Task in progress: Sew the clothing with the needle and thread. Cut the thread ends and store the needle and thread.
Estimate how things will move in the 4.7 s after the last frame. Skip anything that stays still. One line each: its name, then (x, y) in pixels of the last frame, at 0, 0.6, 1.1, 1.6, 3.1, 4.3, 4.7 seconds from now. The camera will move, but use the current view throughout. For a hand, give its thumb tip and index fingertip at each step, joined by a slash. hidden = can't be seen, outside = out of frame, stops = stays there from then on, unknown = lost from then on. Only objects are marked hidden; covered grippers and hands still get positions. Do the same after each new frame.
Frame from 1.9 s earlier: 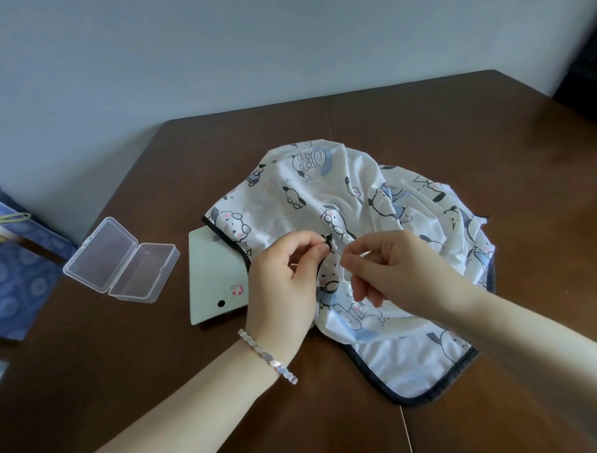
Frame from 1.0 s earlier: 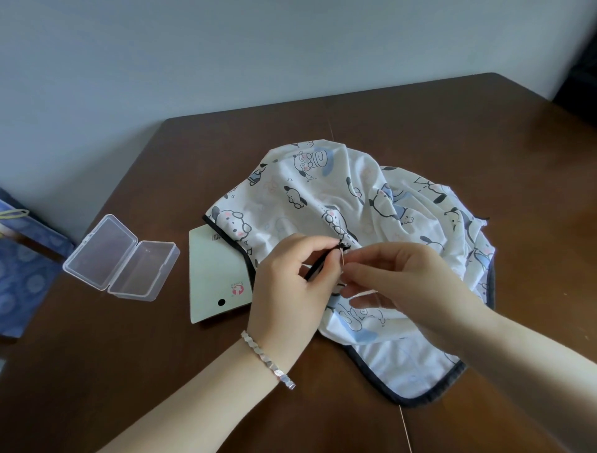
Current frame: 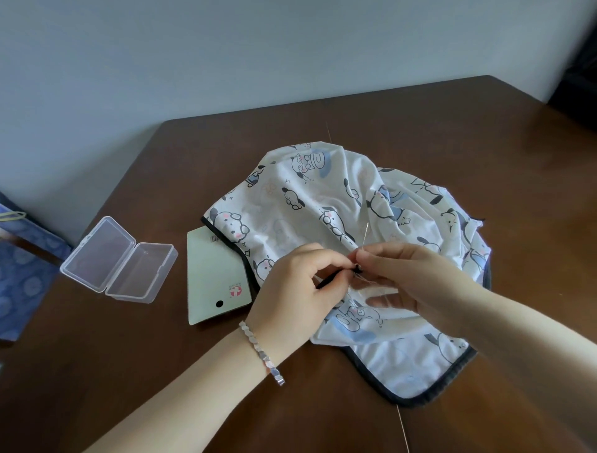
sewing needle with white thread: (365, 235) (403, 188) (411, 169) (359, 254) hidden hidden (363, 263)
pale green card and plastic blister pack: (216, 275) (216, 275) (216, 275) (216, 275) (149, 211) (203, 237) (192, 252)
black-handled scissors: hidden hidden hidden hidden (218, 259) (344, 254) (378, 239)
left hand: (349, 270)/(357, 267) (326, 249)/(331, 255) (305, 258)/(303, 268) (271, 248)/(277, 243) (192, 210)/(206, 235) (206, 227)/(206, 254) (295, 261)/(287, 260)
right hand: (352, 257)/(342, 264) (381, 195)/(383, 197) (418, 172)/(405, 177) (356, 241)/(358, 257) (222, 234)/(238, 235) (347, 273)/(353, 281) (374, 254)/(376, 274)

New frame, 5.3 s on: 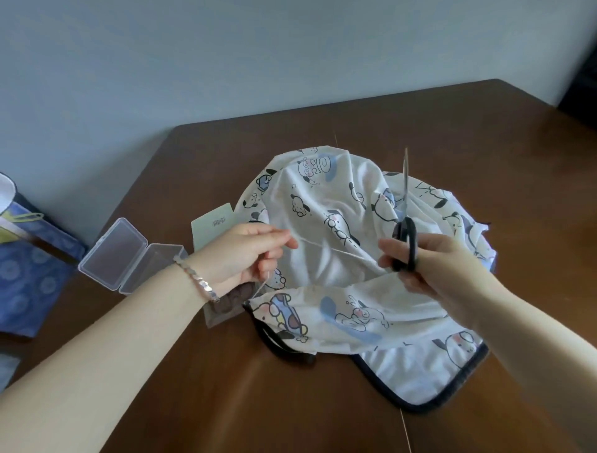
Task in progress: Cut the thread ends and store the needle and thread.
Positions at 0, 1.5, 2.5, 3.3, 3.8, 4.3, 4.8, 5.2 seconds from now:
sewing needle with white thread: (364, 259) (342, 264) (325, 270) (285, 232) (191, 205) (119, 215) (130, 249) (150, 272)
small clear hinged plastic box: (135, 262) (135, 262) (135, 262) (135, 262) (135, 262) (135, 262) (142, 270) (145, 269)
black-handled scissors: (405, 219) (370, 255) (344, 292) (374, 242) stops
left hand: (292, 237)/(298, 248) (271, 247)/(292, 212) (278, 279)/(310, 238) (238, 189)/(254, 181) (130, 219)/(134, 216) (73, 269)/(65, 245) (84, 262)/(105, 262) (95, 263)/(108, 261)
right hand: (376, 243)/(380, 256) (371, 266)/(389, 292) (321, 317)/(381, 317) (256, 211)/(259, 219) (192, 198)/(188, 219) (86, 174)/(84, 186) (97, 214)/(95, 231) (151, 243)/(139, 243)

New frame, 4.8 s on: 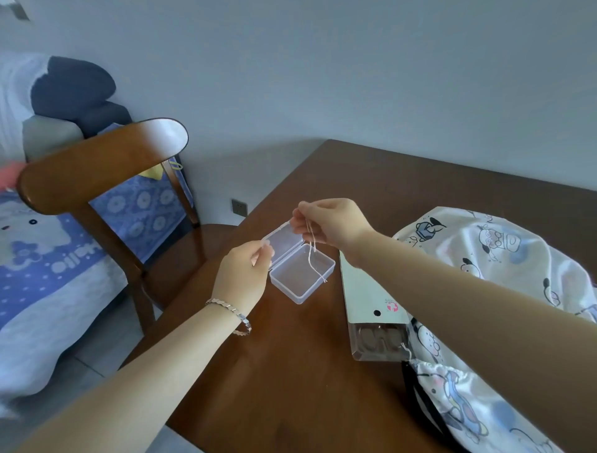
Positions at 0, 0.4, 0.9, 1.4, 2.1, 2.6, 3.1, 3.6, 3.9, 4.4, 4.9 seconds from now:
white cartoon-print garment with black trim: (504, 332) (504, 332) (504, 332) (504, 332) (523, 368) (522, 367) (524, 370) stops
sewing needle with white thread: (312, 248) (304, 272) (313, 276) stops
small clear hinged plastic box: (297, 266) (299, 266) (315, 273) stops
left hand: (265, 240)/(271, 244) (273, 244)/(274, 245) (326, 304)/(325, 281) (419, 303)/(387, 324) (540, 392)/(554, 399) (539, 402)/(540, 397) (550, 396)/(558, 401) (526, 377)/(543, 389) (558, 409)/(565, 418) (582, 412)/outside (559, 431)/(574, 448)
right hand: (301, 205)/(293, 219) (321, 247)/(306, 242) (382, 304)/(364, 315) (465, 385)/(464, 354) (544, 389)/(530, 392) (535, 393)/(536, 411) (545, 407)/(556, 425) outside/(596, 420) (560, 411)/(566, 423) (552, 421)/(550, 432) (557, 423)/(557, 426)

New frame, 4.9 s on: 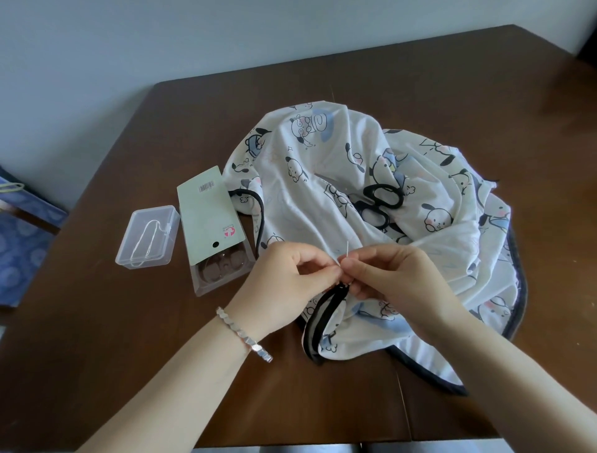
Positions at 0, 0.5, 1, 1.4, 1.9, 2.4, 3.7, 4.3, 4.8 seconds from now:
left hand: (343, 269)/(350, 276) (338, 266)/(338, 280) (340, 265)/(343, 280) (347, 264)/(355, 276) (336, 268)/(347, 279) (322, 251)/(327, 263) (323, 251)/(327, 262) (352, 254)/(356, 250) (348, 269)/(354, 277)
right hand: (337, 264)/(335, 266) (337, 276)/(330, 251) (341, 270)/(343, 276) (359, 273)/(347, 262) (362, 253)/(354, 263) (362, 251)/(363, 237) (338, 261)/(336, 273) (334, 266)/(331, 275) (341, 266)/(340, 268)

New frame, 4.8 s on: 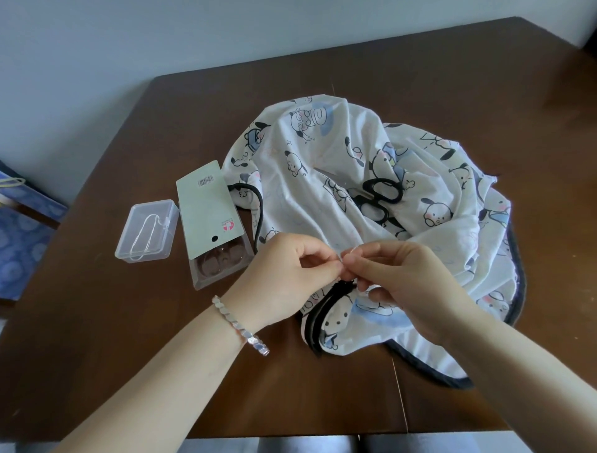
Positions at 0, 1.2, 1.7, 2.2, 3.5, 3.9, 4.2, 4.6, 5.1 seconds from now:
black-handled scissors: (374, 197) (374, 197) (374, 197) (374, 197) (374, 197) (374, 197) (374, 197) (369, 199) (374, 222)
left hand: (347, 263)/(352, 272) (348, 254)/(351, 270) (351, 267)/(357, 277) (328, 240)/(335, 254) (361, 245)/(345, 226) (351, 248)/(355, 239) (345, 259)/(356, 245) (312, 255)/(327, 238) (300, 253)/(308, 224)
right hand: (340, 260)/(339, 262) (351, 273)/(336, 281) (346, 278)/(348, 273) (364, 245)/(358, 255) (356, 241)/(338, 253) (352, 235)/(342, 241) (340, 224)/(341, 237) (371, 205)/(381, 206) (367, 259)/(353, 242)

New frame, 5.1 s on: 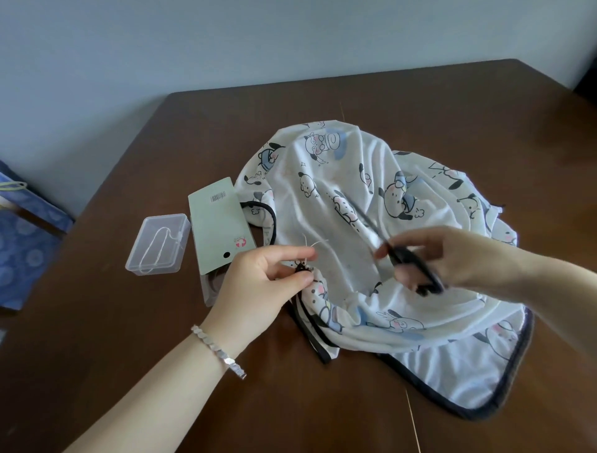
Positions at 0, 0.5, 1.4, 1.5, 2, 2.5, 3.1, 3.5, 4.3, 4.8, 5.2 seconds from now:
pale green card and plastic blister pack: (222, 236) (222, 236) (222, 236) (222, 236) (222, 236) (225, 234) (225, 220) (196, 203) (197, 210) (203, 192) (208, 210)
black-handled scissors: (392, 248) (405, 289) (392, 287) (392, 287) (407, 281) (336, 276) (296, 282) (268, 263) (274, 250) (291, 243) (287, 232)
left hand: (316, 275)/(327, 246) (339, 278)/(350, 251) (341, 282)/(353, 256) (341, 281)/(352, 255) (322, 266)/(323, 243) (224, 239)/(206, 238) (217, 222)/(221, 232) (194, 202)/(199, 244) (201, 212)/(212, 212) (220, 206)/(234, 207) (228, 220)/(250, 223)
right hand: (382, 283)/(369, 266) (393, 317)/(375, 299) (375, 305)/(369, 301) (376, 307)/(368, 302) (391, 294)/(389, 300) (324, 275)/(325, 274) (295, 282)/(297, 272) (284, 280)/(272, 260) (269, 256)/(277, 216) (292, 246)/(294, 232) (282, 230)/(294, 198)

